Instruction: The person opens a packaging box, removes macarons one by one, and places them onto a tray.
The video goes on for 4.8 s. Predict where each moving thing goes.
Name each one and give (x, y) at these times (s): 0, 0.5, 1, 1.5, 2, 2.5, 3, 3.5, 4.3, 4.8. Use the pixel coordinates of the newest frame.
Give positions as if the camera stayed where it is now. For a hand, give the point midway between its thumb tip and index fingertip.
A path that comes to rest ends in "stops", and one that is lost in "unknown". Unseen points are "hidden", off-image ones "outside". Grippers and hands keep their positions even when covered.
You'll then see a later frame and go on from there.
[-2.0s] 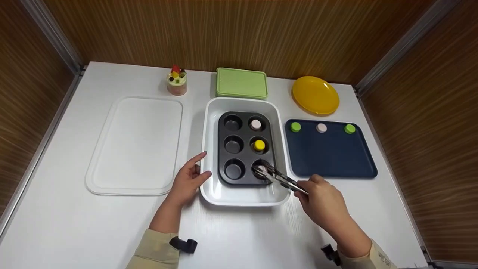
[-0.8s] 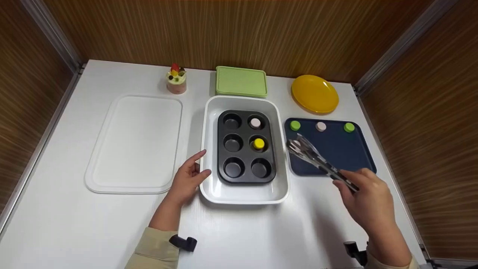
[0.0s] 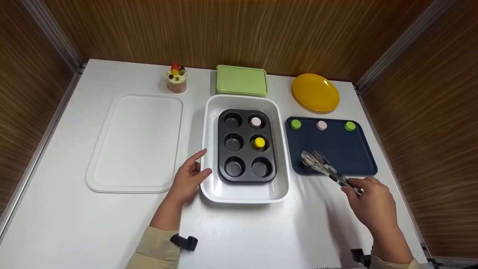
metal tongs: (332, 172) (324, 173) (327, 164) (293, 152) (281, 151) (279, 151) (279, 151) (290, 147) (337, 148) (355, 161)
yellow macaron: (259, 142) (259, 142) (259, 142) (259, 142) (259, 142) (259, 141) (259, 141) (269, 134) (314, 130) (334, 142)
right hand: (349, 183) (342, 186) (344, 177) (312, 163) (297, 159) (294, 161) (295, 160) (309, 158) (356, 161) (374, 173)

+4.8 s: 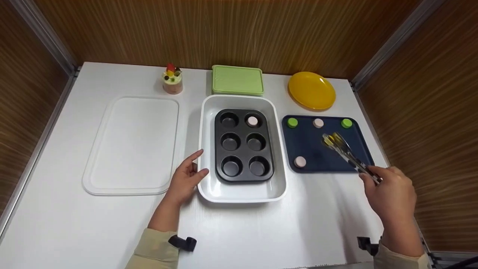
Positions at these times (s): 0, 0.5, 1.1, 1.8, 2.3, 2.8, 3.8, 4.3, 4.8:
metal tongs: (351, 158) (354, 173) (352, 174) (309, 134) (279, 121) (271, 126) (279, 123) (314, 122) (362, 135)
yellow macaron: (330, 140) (332, 157) (327, 161) stops
pink macaron: (252, 121) (252, 121) (252, 121) (252, 121) (252, 121) (252, 121) (260, 115) (293, 109) (341, 117)
right hand: (370, 169) (369, 183) (366, 184) (326, 146) (295, 130) (286, 135) (296, 132) (332, 131) (381, 147)

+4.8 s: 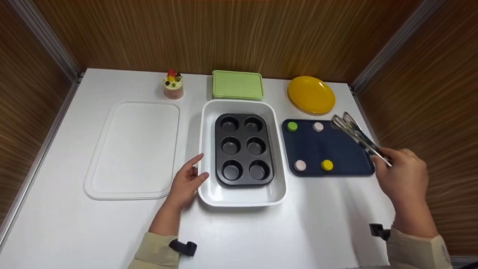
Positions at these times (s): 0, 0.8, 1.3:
metal tongs: (361, 139) (380, 173) (380, 178)
pink macaron: (340, 121) (362, 160) (360, 165)
right hand: (380, 150) (397, 184) (398, 188)

